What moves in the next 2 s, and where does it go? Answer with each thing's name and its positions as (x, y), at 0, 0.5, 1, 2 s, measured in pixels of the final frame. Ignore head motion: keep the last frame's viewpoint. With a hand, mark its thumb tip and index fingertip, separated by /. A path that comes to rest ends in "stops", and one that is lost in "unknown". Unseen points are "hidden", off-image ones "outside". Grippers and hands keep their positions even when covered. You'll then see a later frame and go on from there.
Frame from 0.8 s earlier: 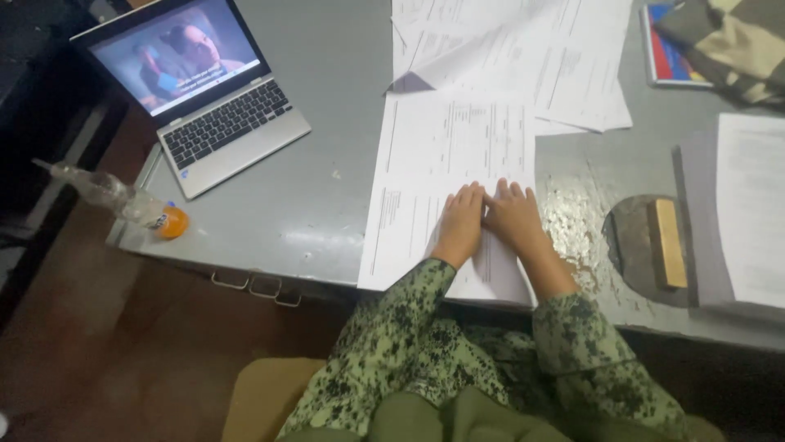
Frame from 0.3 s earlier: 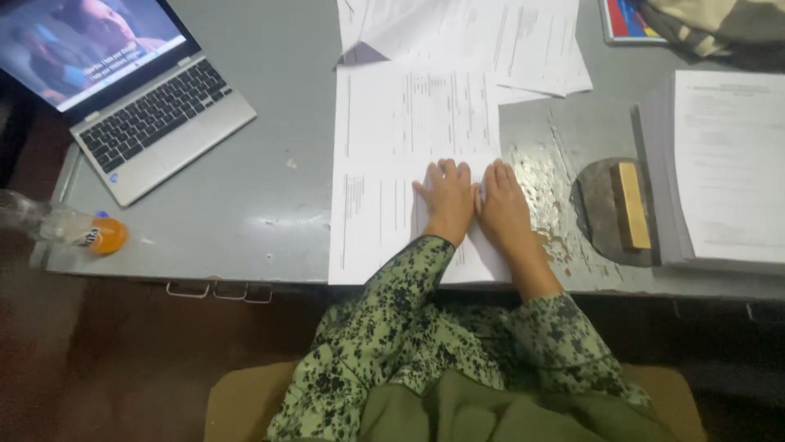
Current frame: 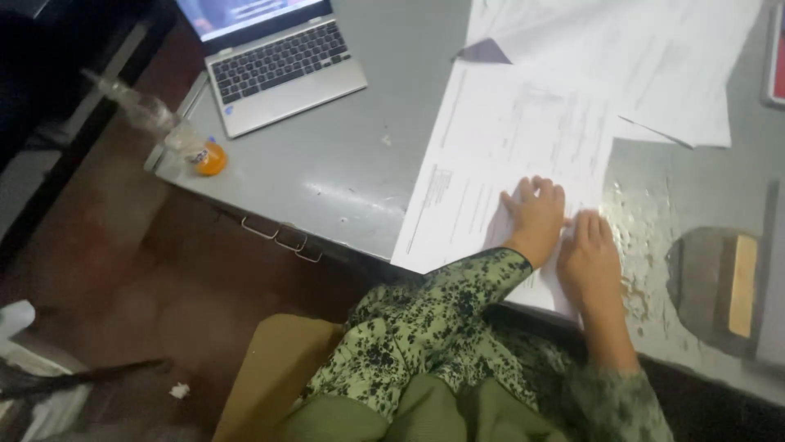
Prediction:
left hand: (569, 219)/(556, 190) (579, 223)/(556, 180) (572, 246)/(551, 198) (568, 246)/(552, 193)
right hand: (569, 240)/(584, 223) (552, 316)/(561, 304) (581, 269)/(622, 248) (609, 130)/(656, 95)

